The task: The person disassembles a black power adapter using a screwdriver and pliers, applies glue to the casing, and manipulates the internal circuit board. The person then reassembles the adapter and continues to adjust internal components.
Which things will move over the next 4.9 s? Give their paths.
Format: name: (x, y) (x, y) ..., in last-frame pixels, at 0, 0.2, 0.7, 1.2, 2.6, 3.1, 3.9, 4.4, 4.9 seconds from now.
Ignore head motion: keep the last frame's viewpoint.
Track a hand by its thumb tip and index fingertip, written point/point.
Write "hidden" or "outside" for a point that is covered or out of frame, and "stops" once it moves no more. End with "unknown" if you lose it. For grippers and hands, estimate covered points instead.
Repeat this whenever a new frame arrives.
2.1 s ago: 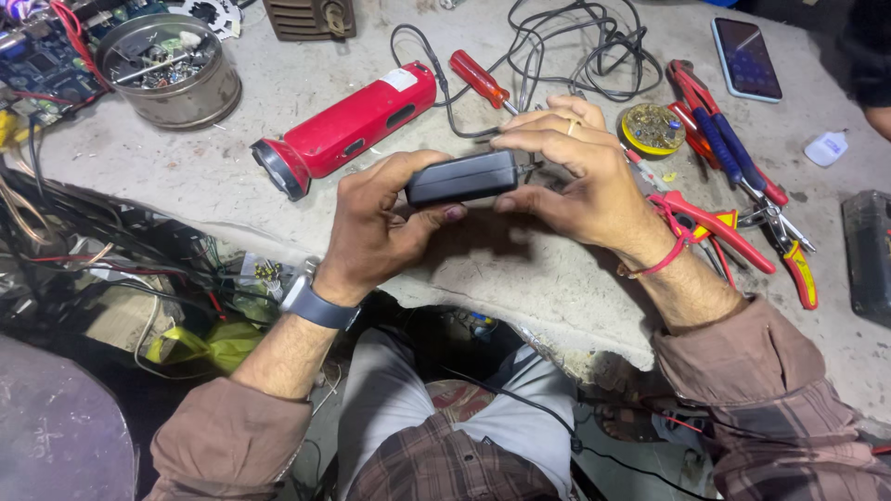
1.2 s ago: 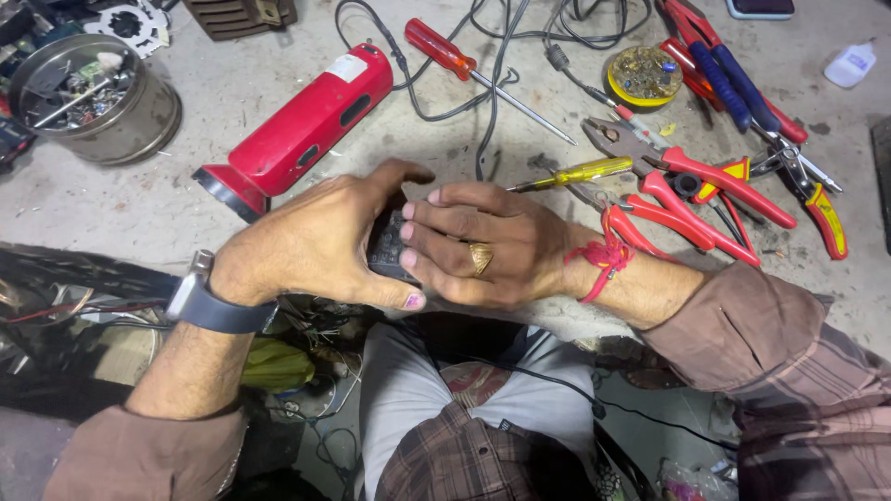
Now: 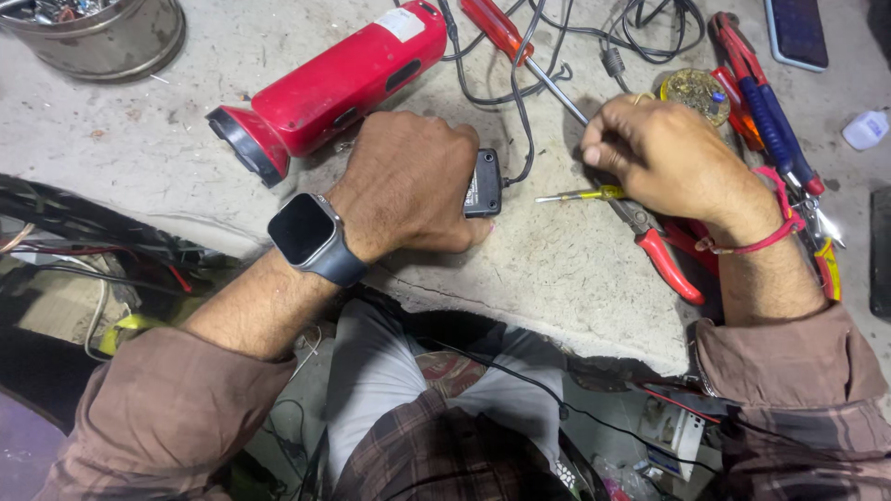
black power adapter: (480, 184) (493, 187) (496, 193) (493, 188) (480, 183) (483, 182) (489, 181) (500, 184) (502, 186)
long red-handled screwdriver: (530, 63) (530, 63) (530, 63) (530, 63) (530, 63) (530, 63) (546, 43) (825, 72) (694, 102)
left hand: (485, 221)/(442, 167) (489, 235)/(442, 181) (484, 232)/(441, 190) (491, 240)/(441, 181) (486, 230)/(430, 189) (485, 232)/(432, 181) (491, 232)/(437, 175) (492, 231)/(443, 179) (489, 229)/(439, 187)
right hand: (593, 153)/(600, 142) (570, 129)/(573, 124) (502, 168)/(507, 162) (515, 154)/(512, 136) (496, 208)/(520, 188) (496, 195)/(500, 190) (601, 74)/(610, 67) (768, 103)/(778, 99) (586, 155)/(632, 137)

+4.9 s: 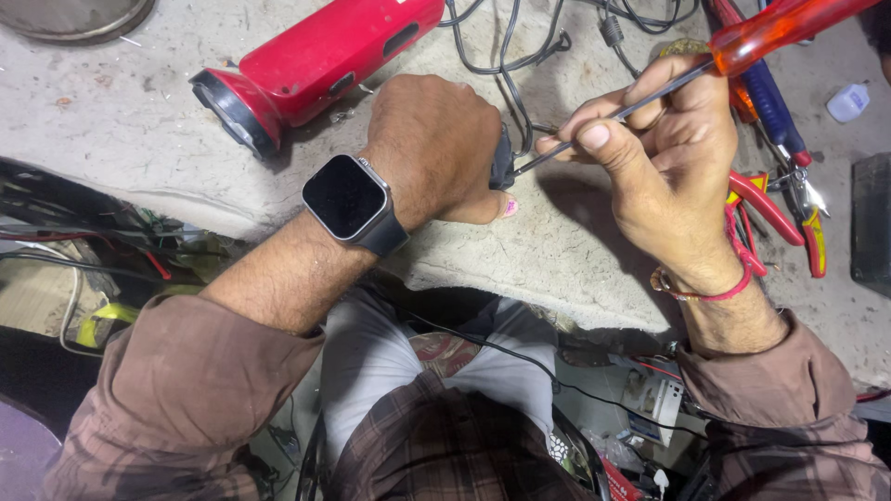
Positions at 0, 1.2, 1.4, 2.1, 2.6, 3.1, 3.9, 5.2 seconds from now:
long red-handled screwdriver: (710, 64) (680, 103) (686, 91) (669, 84) (700, 69) (712, 43) (670, 40) (644, 42)
left hand: (488, 205)/(436, 162) (492, 213)/(440, 155) (487, 212)/(438, 156) (523, 224)/(435, 158) (508, 202)/(444, 155) (505, 204)/(439, 160) stops
right hand: (595, 123)/(642, 103) (576, 127)/(590, 123) (590, 134)/(593, 127) (574, 142)/(587, 117) (585, 123)/(604, 110) (586, 85)/(614, 78) (565, 91)/(569, 84) (550, 91)/(555, 85)

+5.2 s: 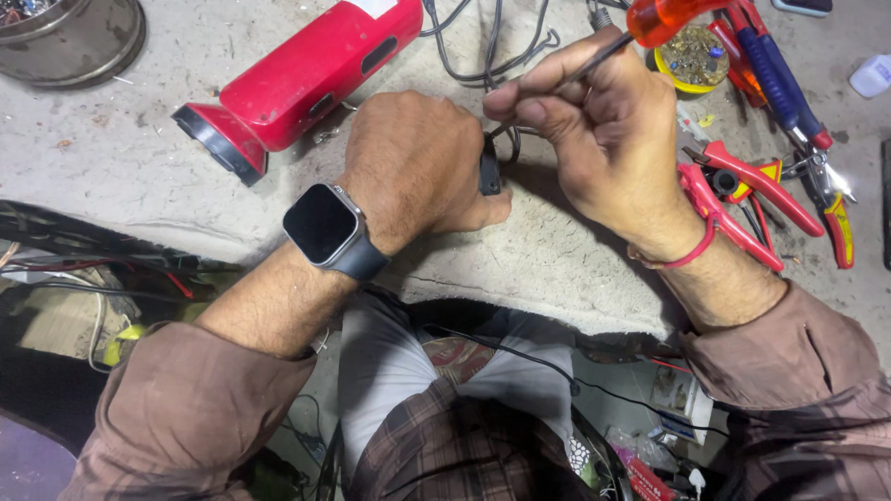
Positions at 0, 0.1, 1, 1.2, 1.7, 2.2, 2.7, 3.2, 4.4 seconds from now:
black power adapter: (489, 170) (488, 169) (481, 167) (489, 160) (462, 178) (478, 174) (522, 165) (521, 162) (561, 183)
long red-handled screwdriver: (631, 35) (631, 52) (597, 57) (606, 80) stops
left hand: (497, 204)/(431, 169) (495, 206)/(429, 170) (521, 208)/(431, 170) (522, 228)/(448, 136) (467, 212)/(390, 101) (476, 217)/(443, 161) (538, 206)/(521, 134) (576, 228)/outside (541, 214)/(536, 155)
right hand: (532, 95)/(536, 89) (529, 100)/(537, 89) (569, 128)/(583, 77) (484, 198)/(469, 143) (494, 211)/(486, 146) (493, 207)/(485, 136) (539, 192)/(541, 108) (554, 192)/(532, 99) (568, 209)/(563, 141)

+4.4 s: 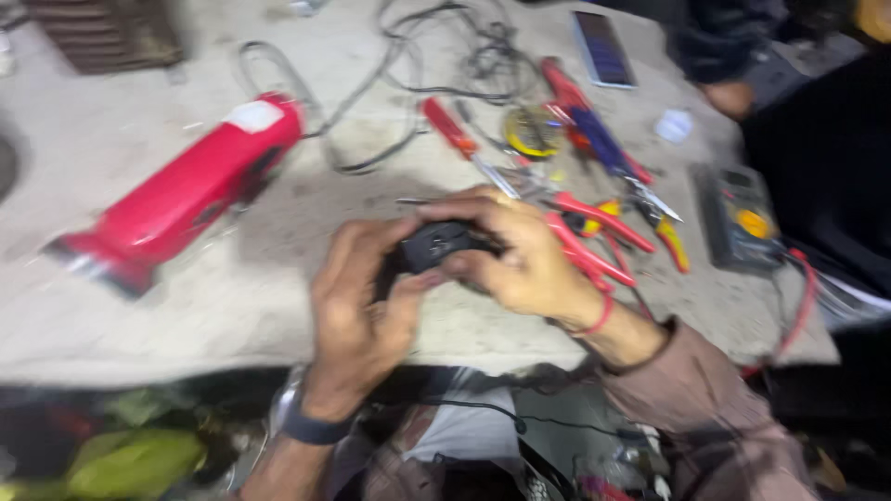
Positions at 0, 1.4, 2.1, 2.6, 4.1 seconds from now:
small white glue bottle: (674, 125) (666, 86) (498, 222) (514, 206) (494, 224)
left hand: (429, 275)/(412, 228) (466, 266)/(426, 212) (467, 272)/(420, 212) (459, 267)/(415, 213) (466, 266)/(422, 210)
right hand: (452, 267)/(436, 211) (635, 98)/(666, 62) (498, 241)/(488, 205) (512, 222)/(505, 188) (504, 239)/(484, 208)

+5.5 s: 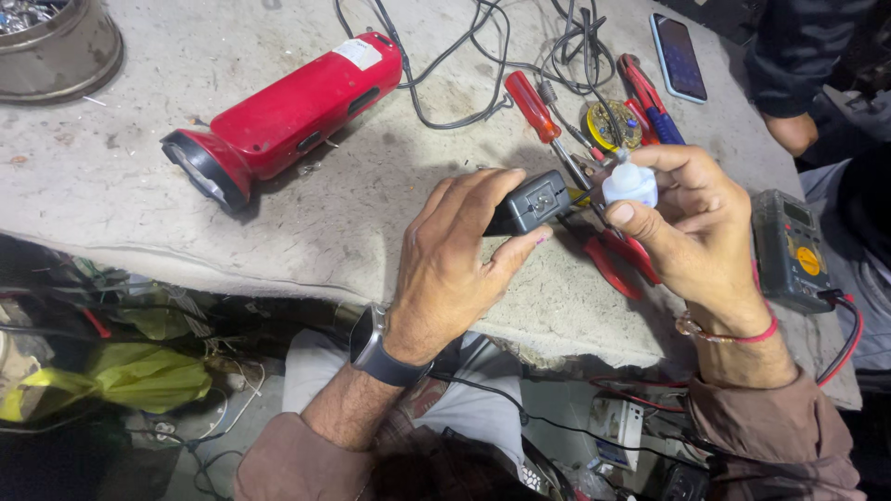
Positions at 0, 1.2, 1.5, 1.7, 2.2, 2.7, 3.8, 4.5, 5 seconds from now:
black power adapter: (529, 205) (517, 208) (494, 202) (482, 209) (476, 219) (473, 217) (469, 215) (473, 214) (464, 213)
small white glue bottle: (628, 182) (610, 214) (598, 224) (599, 215) (553, 211) (529, 213) (494, 211) (505, 209) (712, 161)
left hand: (543, 238)/(515, 172) (522, 237)/(524, 174) (494, 230)/(493, 167) (482, 240)/(476, 178) (492, 253)/(484, 190) (491, 252)/(481, 191) (489, 246)/(475, 188) (487, 246)/(476, 190) (451, 240)/(455, 190)
right hand: (613, 209)/(627, 161) (547, 230)/(559, 190) (536, 244)/(540, 199) (538, 238)/(546, 193) (530, 237)/(533, 196) (529, 237)/(530, 198) (534, 232)/(530, 192) (533, 232)/(530, 192) (655, 186)/(671, 155)

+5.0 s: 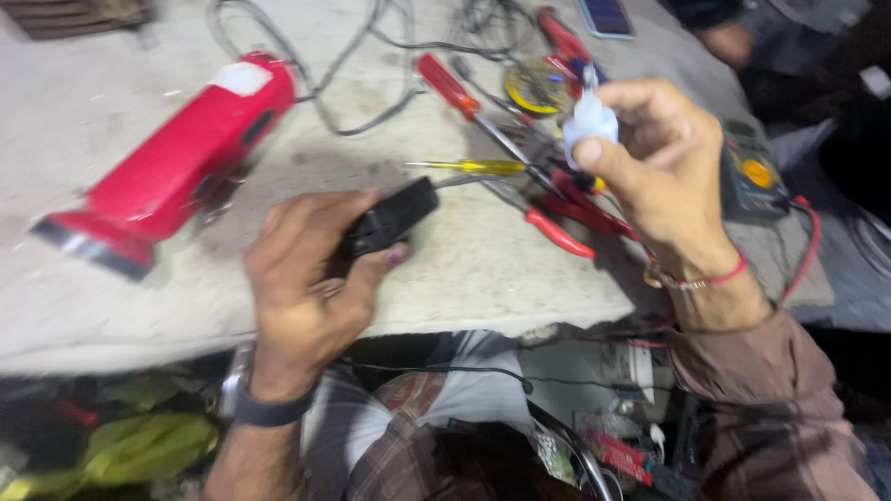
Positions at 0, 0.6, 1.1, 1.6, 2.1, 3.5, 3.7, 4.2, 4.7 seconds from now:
black power adapter: (390, 220) (365, 200) (368, 190) (380, 200) (400, 208) (442, 235) (439, 237) (441, 236) (444, 216)
small white glue bottle: (590, 125) (679, 96) (677, 101) (674, 107) (671, 116) stops
red groove-joint pliers with blue grips: (571, 53) (571, 53) (571, 53) (669, 20) (533, 305) (519, 337) (516, 354) (507, 363) (509, 363)
left hand: (386, 249)/(372, 200) (365, 235)/(337, 192) (370, 232)/(364, 188) (389, 225)/(366, 141) (424, 233)/(374, 145) (432, 259)/(469, 187) (428, 262)/(491, 202) (436, 288)/(514, 222) (460, 306)/(525, 248)
right hand: (578, 145)/(589, 108) (656, 93)/(692, 71) (604, 98)/(638, 59) (667, 54)/(660, 40) (572, 405)/(497, 299) (579, 390)/(481, 325) (568, 379)/(479, 331) (540, 399)/(480, 360) (528, 399)/(478, 372)

